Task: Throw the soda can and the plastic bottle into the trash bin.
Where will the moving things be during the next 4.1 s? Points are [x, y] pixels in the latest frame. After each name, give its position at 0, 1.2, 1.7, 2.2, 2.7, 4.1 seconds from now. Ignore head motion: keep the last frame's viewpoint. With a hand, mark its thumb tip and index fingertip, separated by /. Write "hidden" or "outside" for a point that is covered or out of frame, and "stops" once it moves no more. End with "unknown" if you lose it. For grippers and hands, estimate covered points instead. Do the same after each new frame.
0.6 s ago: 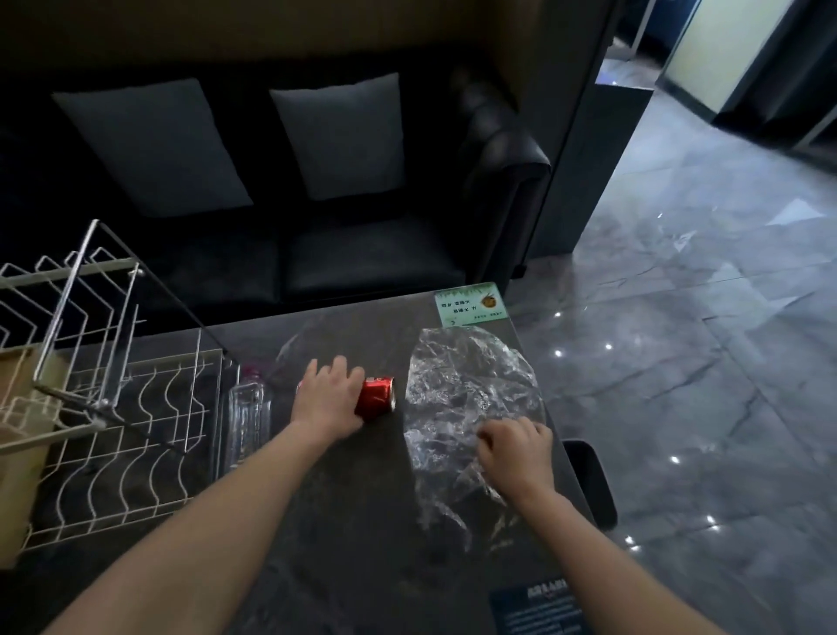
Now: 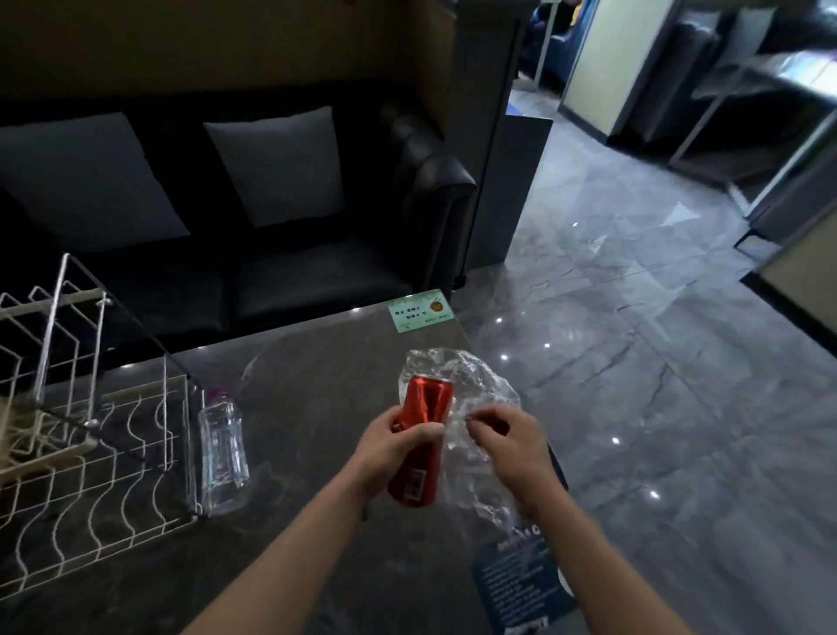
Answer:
red soda can: [420, 440] [551, 367] [550, 406] [515, 431] [519, 424] [524, 459]
clear crumpled plastic bag: [471, 426] [572, 399] [562, 424] [536, 432] [522, 461] [504, 463]
left hand: [446, 433]/[436, 417] [565, 358]/[551, 358] [565, 396]/[548, 399] [530, 422]/[513, 422] [535, 415]/[516, 414] [511, 404]/[496, 379]
right hand: [467, 425]/[463, 421] [570, 398]/[574, 391] [560, 433]/[564, 432] [538, 445]/[537, 439] [529, 479]/[518, 468] [518, 464]/[530, 459]

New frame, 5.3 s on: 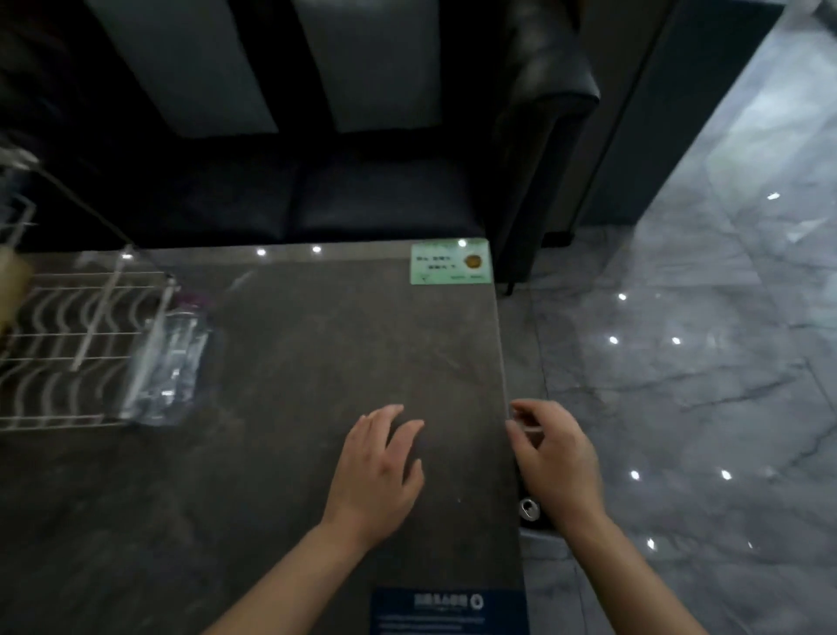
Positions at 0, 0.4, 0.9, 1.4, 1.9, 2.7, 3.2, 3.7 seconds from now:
clear plastic bottle with pink cap: [173, 361] [173, 361] [172, 349] [253, 376] [454, 389] [578, 484] [560, 489] [539, 449]
left hand: [415, 464]/[413, 429] [244, 473]/[235, 434] [186, 396]/[166, 354] [243, 411]/[228, 382] [444, 464]/[434, 406] [487, 417]/[468, 368] stops
right hand: [509, 426]/[512, 408] [330, 416]/[353, 367] [327, 419]/[354, 366] [347, 420]/[370, 370] [420, 423]/[432, 405] [562, 492]/[589, 495] [559, 487]/[575, 495] [557, 501]/[576, 500]

